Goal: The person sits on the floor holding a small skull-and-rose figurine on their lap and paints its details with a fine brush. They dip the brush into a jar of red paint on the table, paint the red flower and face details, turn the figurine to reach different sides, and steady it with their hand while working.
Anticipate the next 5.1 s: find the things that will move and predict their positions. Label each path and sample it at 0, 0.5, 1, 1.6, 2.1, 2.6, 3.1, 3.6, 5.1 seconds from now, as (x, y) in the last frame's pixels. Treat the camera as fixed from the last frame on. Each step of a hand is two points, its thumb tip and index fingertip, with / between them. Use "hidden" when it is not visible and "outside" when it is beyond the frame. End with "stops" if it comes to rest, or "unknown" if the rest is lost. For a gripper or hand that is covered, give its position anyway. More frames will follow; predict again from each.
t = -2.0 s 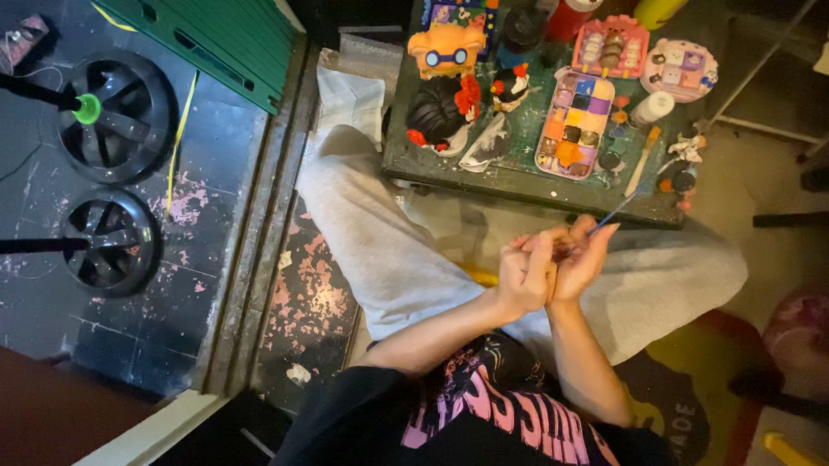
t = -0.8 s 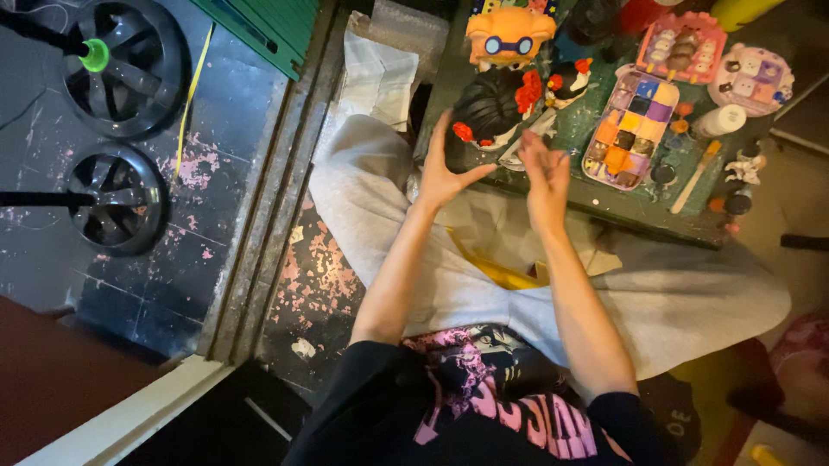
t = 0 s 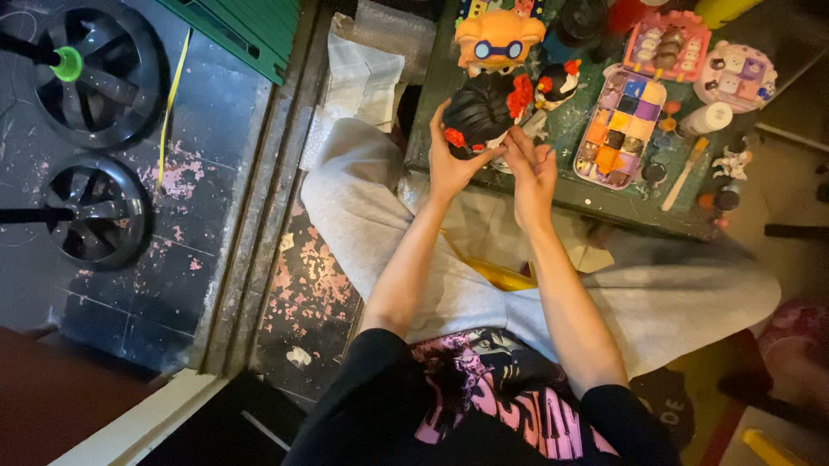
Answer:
black-haired white figurine with red roses: (486, 113) (490, 111) (490, 111) (498, 119) (574, 229) (580, 273) (579, 276) (548, 245) (528, 226)
thin blue paintbrush: (540, 148) (536, 142) (596, 176) (615, 236) (794, 333) (787, 443) (774, 464) outside outside
left hand: (524, 127)/(452, 58) (503, 143)/(453, 71) (516, 156)/(498, 44) (505, 153)/(494, 53) (528, 269)/(507, 187) (527, 247)/(566, 192) (533, 230)/(578, 207) (511, 256)/(520, 165) (491, 249)/(485, 181)
right hand: (507, 121)/(532, 130) (524, 127)/(544, 139) (560, 172)/(555, 185) (620, 237)/(593, 263) (691, 344)/(699, 301) (643, 416)/(679, 374) (627, 417)/(675, 393) (683, 388)/(716, 391) (680, 377)/(734, 397)

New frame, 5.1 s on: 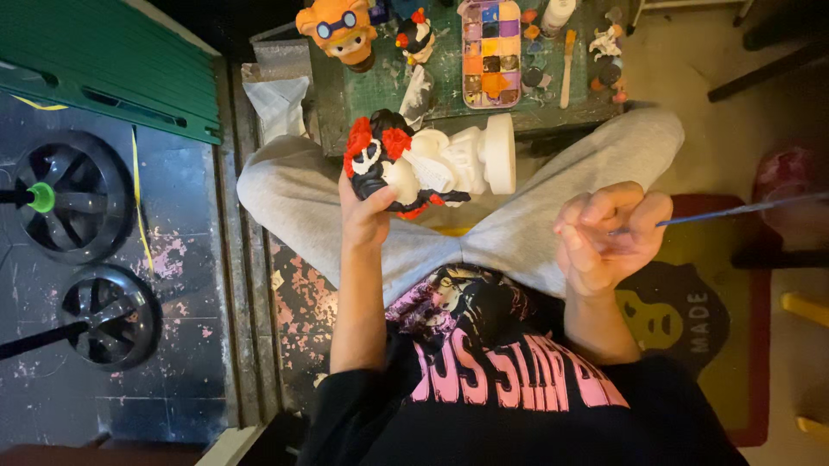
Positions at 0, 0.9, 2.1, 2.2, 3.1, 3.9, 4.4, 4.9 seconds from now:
black-haired white figurine with red roses: (425, 162) (424, 160) (429, 158) (427, 156) (445, 158) (461, 172) (465, 152) (472, 151)
thin blue paintbrush: (741, 210) (740, 201) (734, 201) (733, 198) (713, 208) (714, 215) (720, 228) (717, 216)
left hand: (392, 191)/(372, 138) (397, 187)/(376, 137) (405, 186)/(381, 134) (404, 187)/(379, 133) (435, 190)/(388, 139) (437, 211)/(396, 145) (428, 175)/(419, 140) (433, 178)/(419, 138)
right hand: (574, 228)/(628, 226) (575, 226)/(626, 222) (572, 226)/(621, 223) (566, 229)/(618, 224) (567, 215)/(623, 221) (583, 222)/(643, 220) (588, 225)/(643, 231) (583, 220)/(630, 234)

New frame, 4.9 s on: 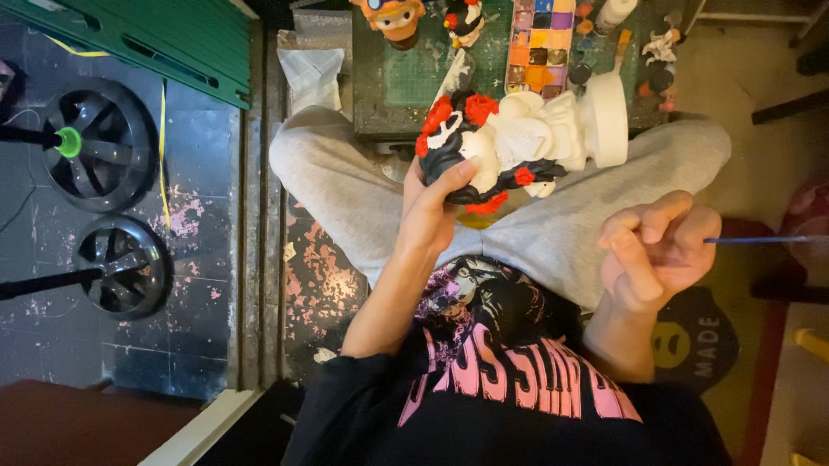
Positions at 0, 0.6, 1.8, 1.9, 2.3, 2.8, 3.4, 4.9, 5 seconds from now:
black-haired white figurine with red roses: (516, 142) (516, 148) (415, 80) (414, 76) (400, 79) (403, 57) stops
thin blue paintbrush: (767, 239) (727, 214) (555, 128) (544, 127) (530, 127) (580, 154) (712, 218) (600, 175) (587, 168)
left hand: (472, 166)/(460, 123) (517, 188)/(454, 123) (417, 90)/(403, 25) (417, 89)/(403, 24) (411, 94)/(385, 26) (423, 89)/outside (591, 207)/(598, 213) (581, 186)/(604, 180) (589, 192)/(603, 192)
right hand: (620, 227)/(669, 247) (671, 207)/(658, 231) (565, 141)/(554, 158) (554, 142)/(544, 157) (535, 139)/(531, 160) (580, 162)/(570, 175) (679, 240)/(676, 228) (578, 210)/(562, 212) (582, 210)/(565, 213)

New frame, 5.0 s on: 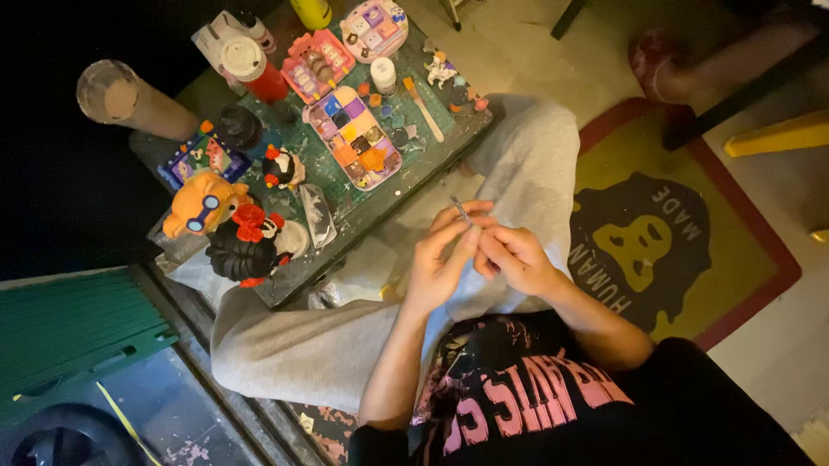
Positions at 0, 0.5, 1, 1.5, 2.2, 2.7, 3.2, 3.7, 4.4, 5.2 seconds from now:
black-haired white figurine with red roses: (254, 245) (254, 245) (254, 245) (254, 245) (254, 245) (254, 245) (251, 257) (368, 231) (529, 246) (530, 256)
thin blue paintbrush: (460, 210) (681, 108) (778, 73) (768, 87) (486, 174) (322, 224) (370, 223) (546, 163) (664, 129) (671, 132)
left hand: (474, 235)/(484, 225) (430, 241)/(417, 213) (273, 270)/(244, 256) (269, 281)/(207, 265) (283, 292)/(202, 271) (298, 261)/(197, 240) (282, 264)/(213, 253) (351, 254)/(309, 206) (517, 294)/(469, 205) (511, 308)/(463, 212)
right hand: (486, 237)/(477, 247) (656, 128)/(641, 135) (777, 83)/(756, 70) (755, 101)/(744, 70) (525, 151)/(516, 150) (357, 247)/(340, 230) (408, 237)/(396, 230) (560, 196)/(551, 179) (703, 207)/(681, 163) (718, 222)/(692, 183)

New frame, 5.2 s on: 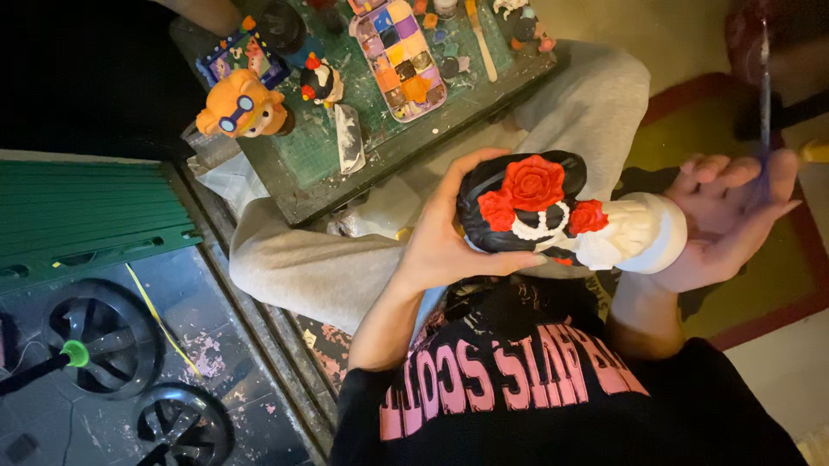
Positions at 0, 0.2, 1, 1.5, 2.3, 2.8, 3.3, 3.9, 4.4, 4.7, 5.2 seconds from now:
black-haired white figurine with red roses: (563, 217) (559, 218) (549, 236) (540, 243) (521, 250) (487, 245) (494, 235) (492, 234) (399, 230) (413, 220) (419, 184)
thin blue paintbrush: (764, 106) (774, 109) (777, 152) (766, 169) (620, 158) (582, 138) (557, 81) (561, 113) (659, 131) (712, 144) hidden
left hand: (533, 264)/(504, 155) (526, 277)/(502, 158) (505, 287)/(490, 176) (496, 291)/(486, 181) (464, 265)/(442, 201) (455, 263)/(411, 196) (462, 281)/(476, 299) (454, 275)/(468, 277) (401, 268)/(355, 267) (425, 260)/(350, 239) (422, 221)/(368, 186)
right hand: (784, 218)/(768, 170) (789, 229)/(779, 174) (782, 270)/(785, 214) (761, 287)/(769, 233) (745, 261)/(691, 205) (683, 216)/(625, 161) (624, 117)/(577, 93) (608, 132)/(573, 116) (752, 177)/(690, 168) (828, 212)/(760, 201) (538, 152)/(548, 158)

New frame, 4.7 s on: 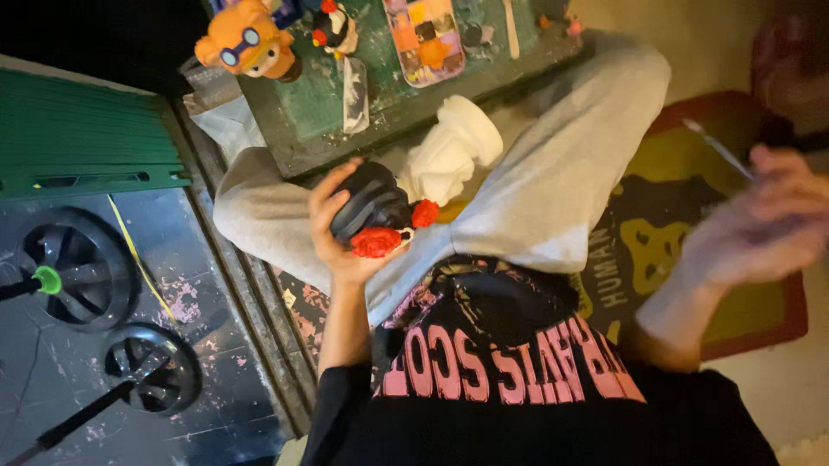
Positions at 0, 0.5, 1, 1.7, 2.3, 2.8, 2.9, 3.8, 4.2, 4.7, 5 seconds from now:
black-haired white figurine with red roses: (412, 184) (423, 153) (392, 129) (301, 90) (272, 104) stops
red paint jar: hidden hidden hidden outside (422, 108) (427, 159) (424, 167) (437, 225) (404, 203) (399, 137) (399, 135)
white paint jar lid: hidden hidden hidden hidden (432, 63) (433, 127) (434, 137) (468, 209) (454, 100) (448, 30) (440, 36)
left hand: (418, 228)/(345, 193) (419, 190)/(369, 146) (394, 154)/(347, 130) (320, 116)/(260, 68) (316, 124)/(208, 76) (459, 169)/(427, 131) (455, 186)/(430, 140) (437, 267)/(457, 221) (400, 253)/(433, 212) (416, 157)/(397, 106) (413, 148)/(395, 102)
right hand: (823, 235)/(758, 217) (546, 141)/(555, 149) (523, 140)/(540, 136) (631, 24)/outside (423, 98)/(417, 40) (425, 166)/(423, 100) (428, 176)/(421, 109) (498, 219)/(451, 196) (472, 124)/(440, 86) (475, 53)/(449, 11) (466, 54)/(440, 11)

